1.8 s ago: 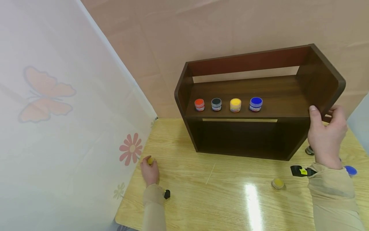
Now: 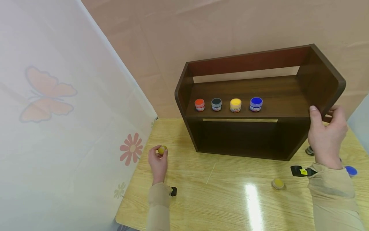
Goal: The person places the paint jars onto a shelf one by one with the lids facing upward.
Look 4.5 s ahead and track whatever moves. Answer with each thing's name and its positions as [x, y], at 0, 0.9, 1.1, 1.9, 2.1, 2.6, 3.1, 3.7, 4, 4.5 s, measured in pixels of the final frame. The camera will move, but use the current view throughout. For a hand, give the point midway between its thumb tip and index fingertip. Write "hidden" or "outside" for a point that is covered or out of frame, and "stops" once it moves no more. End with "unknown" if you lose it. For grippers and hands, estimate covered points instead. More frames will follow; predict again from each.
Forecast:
mustard yellow paint jar: [163, 151] [173, 147] [176, 145] [184, 141] [185, 141] [191, 138] [195, 137] [199, 136] stops
left hand: [166, 150] [180, 146] [182, 145] [188, 141] [190, 141] [195, 139] [200, 137] [205, 136] stops

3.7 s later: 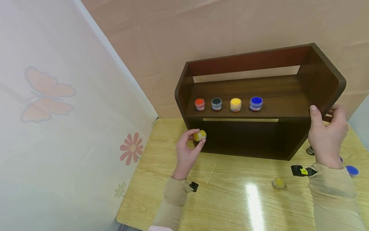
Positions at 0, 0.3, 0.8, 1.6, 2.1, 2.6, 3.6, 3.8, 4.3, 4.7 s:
mustard yellow paint jar: [199, 136] [201, 135] [200, 134] [203, 131] [207, 128] [213, 125] [222, 120] [224, 120] [232, 117] [237, 115]
left hand: [205, 136] [206, 136] [206, 135] [209, 131] [213, 129] [219, 127] [229, 122] [231, 120] [239, 119] [244, 117]

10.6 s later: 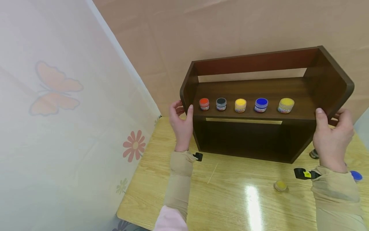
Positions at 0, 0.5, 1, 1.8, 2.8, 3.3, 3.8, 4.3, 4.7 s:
mustard yellow paint jar: [280, 186] [280, 186] [280, 186] [280, 186] [279, 185] [278, 184] [265, 168] [251, 155] [240, 149]
right hand: [331, 107] [331, 107] [330, 115] [319, 145] [280, 186] [279, 188] [266, 171] [252, 158] [240, 148]

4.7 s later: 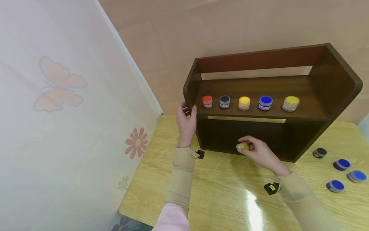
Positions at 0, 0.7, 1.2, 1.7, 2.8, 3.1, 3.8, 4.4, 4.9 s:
mustard yellow paint jar: [243, 148] [224, 139] [220, 139] [219, 143] [215, 142] stops
right hand: [243, 147] [225, 139] [222, 139] [221, 144] [219, 142] [218, 142] [221, 136] [228, 134] [242, 141]

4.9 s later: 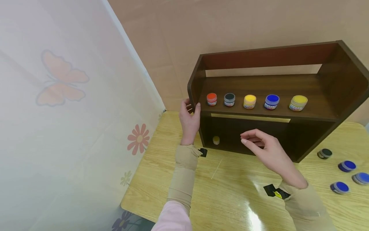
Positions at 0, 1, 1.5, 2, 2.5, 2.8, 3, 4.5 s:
dark blue paint jar: [340, 188] [340, 188] [340, 188] [340, 188] [340, 188] [337, 187] [335, 187] [333, 175]

